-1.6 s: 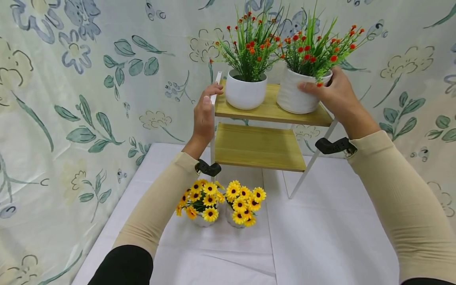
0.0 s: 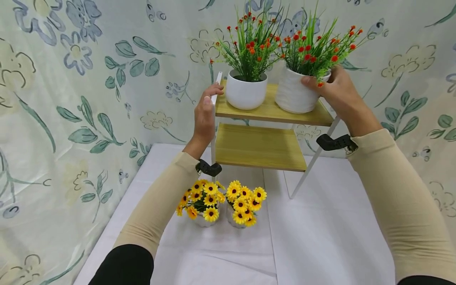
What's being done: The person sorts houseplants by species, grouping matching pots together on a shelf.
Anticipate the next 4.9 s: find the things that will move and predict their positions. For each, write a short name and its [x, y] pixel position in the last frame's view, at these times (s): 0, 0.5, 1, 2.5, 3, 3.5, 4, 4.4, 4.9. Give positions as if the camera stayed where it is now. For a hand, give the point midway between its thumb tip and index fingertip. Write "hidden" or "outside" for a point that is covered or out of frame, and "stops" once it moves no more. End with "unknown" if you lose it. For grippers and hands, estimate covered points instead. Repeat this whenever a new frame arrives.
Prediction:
right hand: [312, 68] [321, 70] [330, 77] [345, 121] [344, 141] [323, 164] [305, 177] [297, 184] [288, 190]

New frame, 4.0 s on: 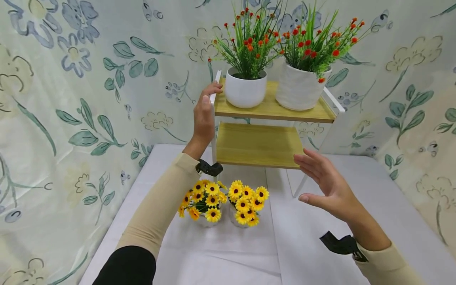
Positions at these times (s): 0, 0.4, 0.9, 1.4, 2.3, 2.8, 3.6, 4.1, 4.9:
right hand: [307, 176] [299, 183] [290, 189] [279, 197] [266, 206] [260, 207] [253, 209] stops

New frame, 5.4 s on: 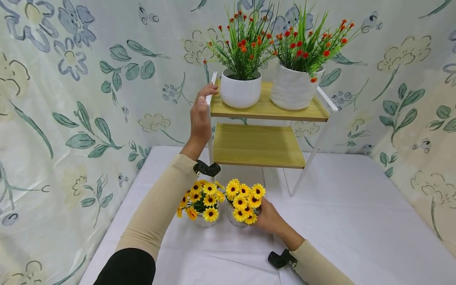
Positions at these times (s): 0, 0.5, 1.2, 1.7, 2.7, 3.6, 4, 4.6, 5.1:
small white pot of yellow sunflowers: [243, 203] [250, 201] [261, 197] [268, 193] [280, 177] [294, 157] [295, 150] [291, 148] [292, 147]
right hand: [249, 209] [255, 204] [267, 201] [273, 197] [283, 183] [296, 162] [298, 156] [295, 154] [294, 154]

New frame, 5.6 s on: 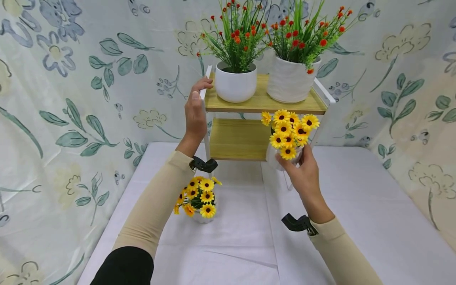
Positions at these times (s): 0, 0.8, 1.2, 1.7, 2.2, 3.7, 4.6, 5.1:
right hand: [291, 146] [289, 141] [289, 141] [294, 148] [293, 162] [248, 193] [219, 201] [211, 201]

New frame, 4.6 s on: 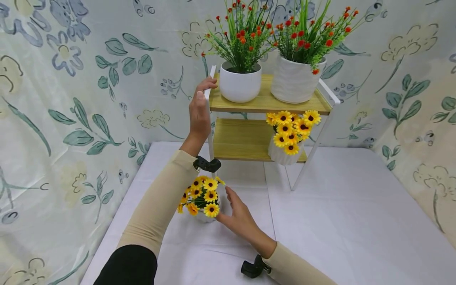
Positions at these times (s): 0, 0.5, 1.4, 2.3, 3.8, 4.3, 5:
small white pot of yellow sunflowers: [203, 199] [203, 199] [203, 198] [203, 199] [229, 201] [240, 197] [249, 183]
right hand: [222, 200] [215, 200] [208, 199] [208, 200] [236, 204] [246, 200] [255, 188]

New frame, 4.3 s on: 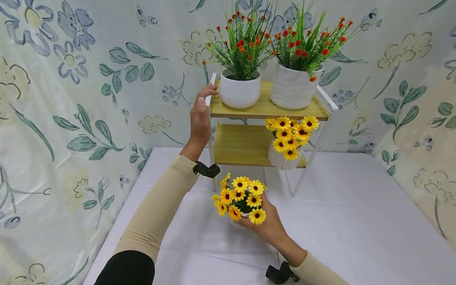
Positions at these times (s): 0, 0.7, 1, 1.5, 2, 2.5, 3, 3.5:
small white pot of yellow sunflowers: [241, 200] [250, 187] [253, 175] [247, 158] [239, 145] [236, 142] stops
right hand: [246, 204] [255, 192] [256, 181] [250, 165] [244, 152] [240, 146] stops

